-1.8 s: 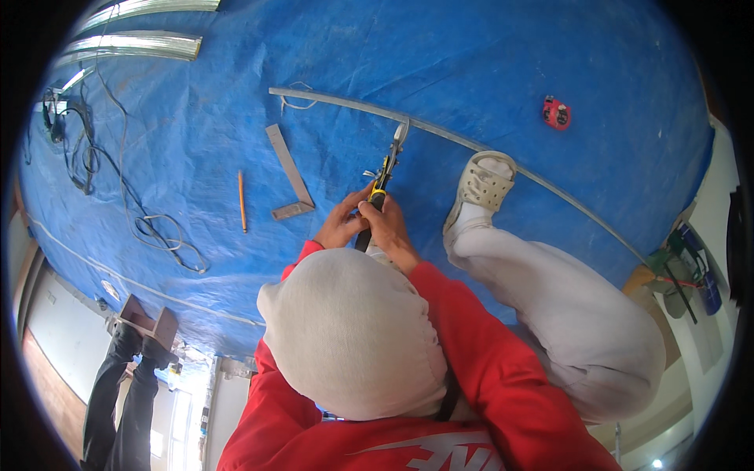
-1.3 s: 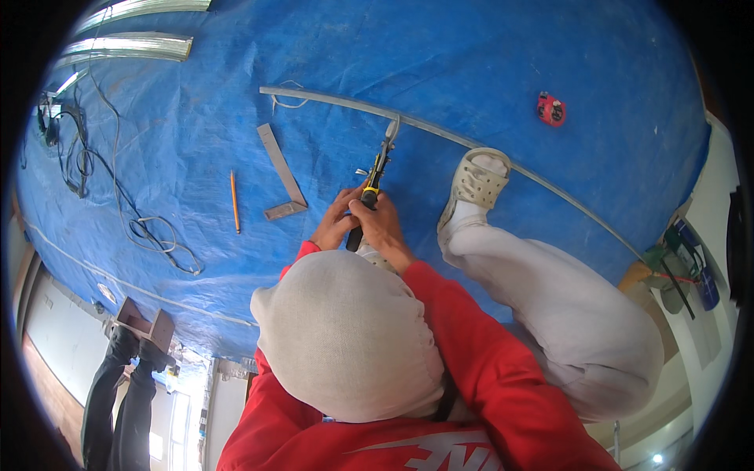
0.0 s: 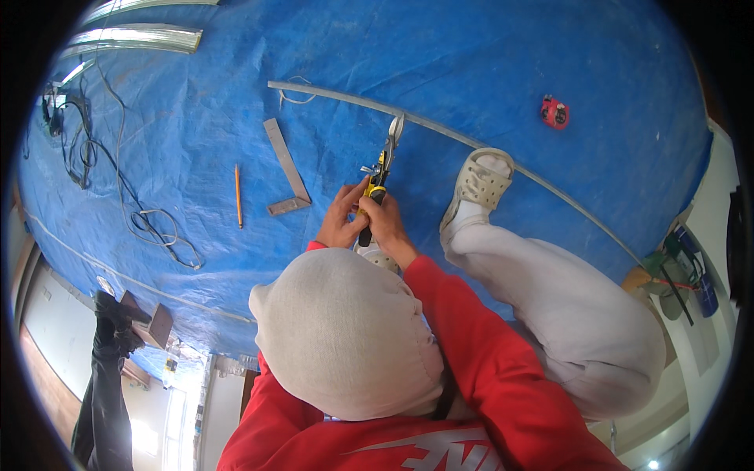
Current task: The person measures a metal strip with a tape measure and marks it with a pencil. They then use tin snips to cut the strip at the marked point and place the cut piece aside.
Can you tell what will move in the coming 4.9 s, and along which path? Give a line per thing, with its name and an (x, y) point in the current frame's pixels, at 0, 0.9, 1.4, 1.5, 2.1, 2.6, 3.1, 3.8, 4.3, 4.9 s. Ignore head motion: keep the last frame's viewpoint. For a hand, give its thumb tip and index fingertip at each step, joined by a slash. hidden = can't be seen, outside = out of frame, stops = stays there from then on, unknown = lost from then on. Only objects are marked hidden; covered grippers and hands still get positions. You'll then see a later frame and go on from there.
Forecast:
left hand: (367, 214)/(368, 177) (369, 215)/(371, 179) (365, 236)/(370, 178) (374, 237)/(373, 179) (383, 233)/(370, 187) (383, 229)/(375, 196) (384, 223)/(371, 202) (383, 218)/(368, 204) (384, 226)/(369, 196) (359, 113)/(371, 90)
right hand: (360, 197)/(359, 198) (364, 198)/(362, 198) (358, 197)/(358, 197) (358, 197)/(358, 197) (360, 197)/(359, 199) (361, 198)/(359, 206) (360, 196)/(363, 204) (357, 193)/(364, 201) (360, 199)/(359, 200) (368, 204)/(375, 202)

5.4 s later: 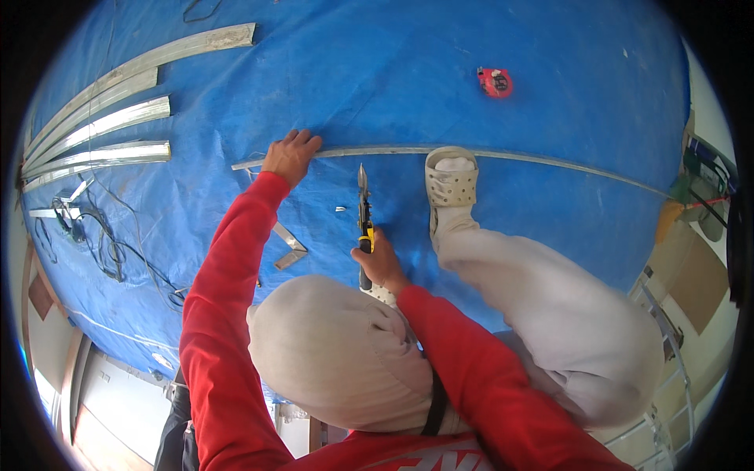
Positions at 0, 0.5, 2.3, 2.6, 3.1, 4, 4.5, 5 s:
yellow and black tin snips: (365, 218) (358, 205) (373, 186) (370, 178) (371, 171) (488, 123) (518, 181) (507, 171)
long narrow metal strip: (441, 150) (429, 129) (456, 120) (454, 117) (451, 120) (425, 128) (454, 112) (424, 124)
left hand: (307, 149)/(315, 144) (304, 134)/(311, 127) (338, 119)/(327, 116) (337, 116)/(326, 114) (337, 114)/(323, 110) (312, 142)/(318, 117) (297, 120)/(299, 103) (291, 134)/(295, 132)
right hand: (353, 249)/(366, 239) (348, 234)/(359, 236) (373, 191)/(387, 217) (368, 181)/(387, 211) (363, 171)/(390, 202) (501, 150)/(521, 161) (529, 215)/(547, 196) (524, 208)/(538, 189)

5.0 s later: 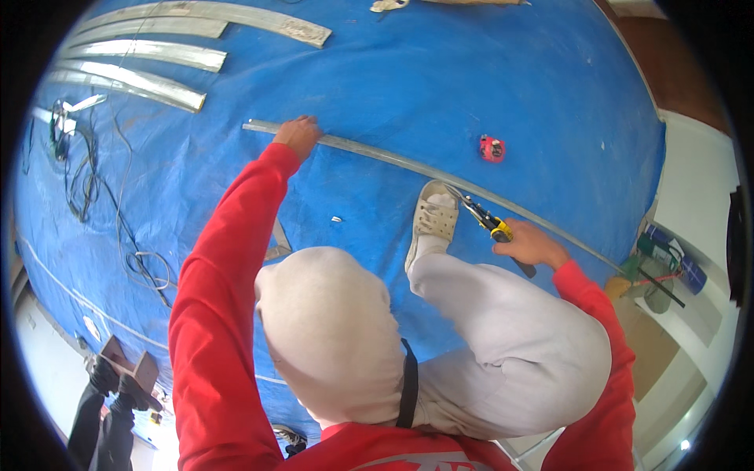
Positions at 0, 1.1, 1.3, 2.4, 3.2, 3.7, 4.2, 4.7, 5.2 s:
yellow and black tin snips: (487, 220) (507, 156) (489, 132) (380, 92) (376, 94) stops
long narrow metal strip: (423, 170) (415, 166) (415, 167) (399, 163) stops
left hand: (310, 140)/(314, 139) (315, 135)/(318, 137) (310, 141)/(314, 141) (398, 108)/(425, 104) (380, 79)/(401, 70) (376, 78)/(398, 70) (372, 72)/(385, 68) (375, 78)/(374, 74) (374, 83)/(366, 75)
right hand: (496, 250)/(508, 239) (528, 198)/(545, 168) (510, 167)/(523, 145) (410, 76)/(392, 60) (400, 73)/(386, 65) (395, 75)/(385, 66) (396, 77)/(390, 71) (402, 80)/(384, 81) (397, 78)/(376, 71)

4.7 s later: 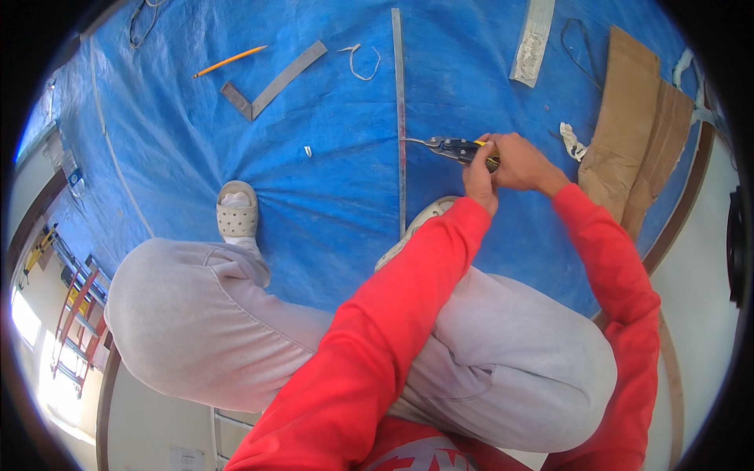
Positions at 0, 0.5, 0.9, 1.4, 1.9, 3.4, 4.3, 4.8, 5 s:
yellow and black tin snips: (461, 150) (462, 145) (462, 145) (465, 142) (465, 142) (467, 148) (499, 166) stops
left hand: (485, 140)/(487, 134) (478, 139)/(485, 127) (478, 140)/(483, 128) (504, 125)/(498, 123) (504, 121)/(500, 121) (503, 129)/(506, 137) (409, 66)/(418, 70) (381, 61)/(410, 64) (382, 69)/(409, 62)
right hand: (490, 173)/(483, 149) (490, 164)/(492, 138) (491, 165)/(495, 136) (496, 156)/(488, 136) (494, 153)/(489, 141) (494, 165)/(500, 157) (479, 242)/(522, 245) (384, 329)/(400, 342) (371, 322)/(384, 335)

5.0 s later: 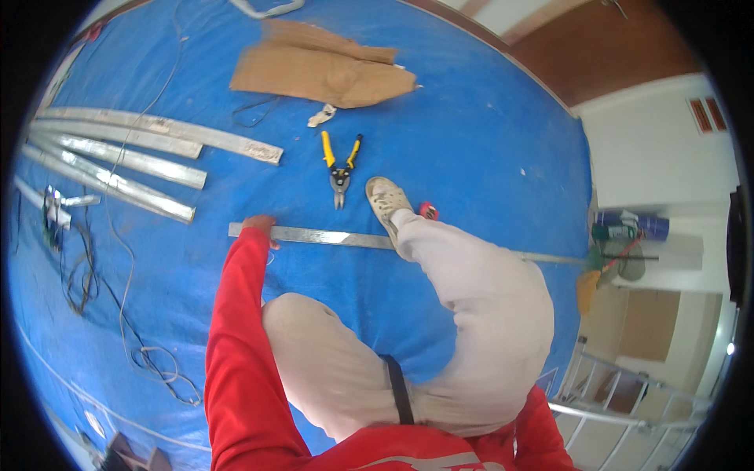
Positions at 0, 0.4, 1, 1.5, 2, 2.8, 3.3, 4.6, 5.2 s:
long narrow metal strip: (371, 241) (355, 256) (355, 260) (355, 260) (354, 260) (333, 262) (314, 271) (323, 260) (318, 259)
left hand: (274, 245)/(272, 227) (277, 254)/(264, 242) (275, 260)/(257, 251) (275, 263)/(257, 260) (302, 273)/(288, 270) (249, 337)/(226, 325) (249, 361)/(224, 346) (236, 339)/(221, 330) (244, 342)/(226, 330)
right hand: (482, 283)/(500, 273) (480, 305)/(498, 298) (456, 333)/(472, 336) (444, 327)/(468, 332) (440, 325)/(470, 331) (324, 257)/(299, 250) (292, 256)/(288, 253) (273, 259)/(265, 257) (254, 253)/(247, 251)

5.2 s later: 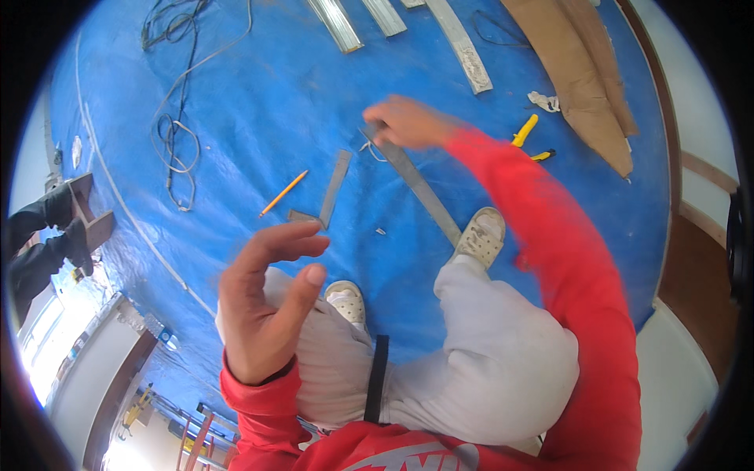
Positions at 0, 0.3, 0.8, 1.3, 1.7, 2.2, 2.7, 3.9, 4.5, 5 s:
left hand: (324, 269)/(309, 226) (312, 265)/(297, 224) (334, 281)/(317, 234) (328, 306)/(316, 262) (339, 292)/(333, 251) (349, 328)/(345, 281) (355, 313)/(348, 269) (366, 336)/(360, 285) (372, 294)/(363, 248) (394, 314)/(388, 257)
right hand: (382, 142)/(377, 133) (420, 186)/(411, 181) (404, 165)/(401, 155) (457, 248)/(453, 244) (385, 143)/(384, 132) (462, 259)/(458, 255) (362, 126)/(360, 117) (447, 231)/(445, 226) (356, 119)/(356, 110) (462, 240)/(457, 238)

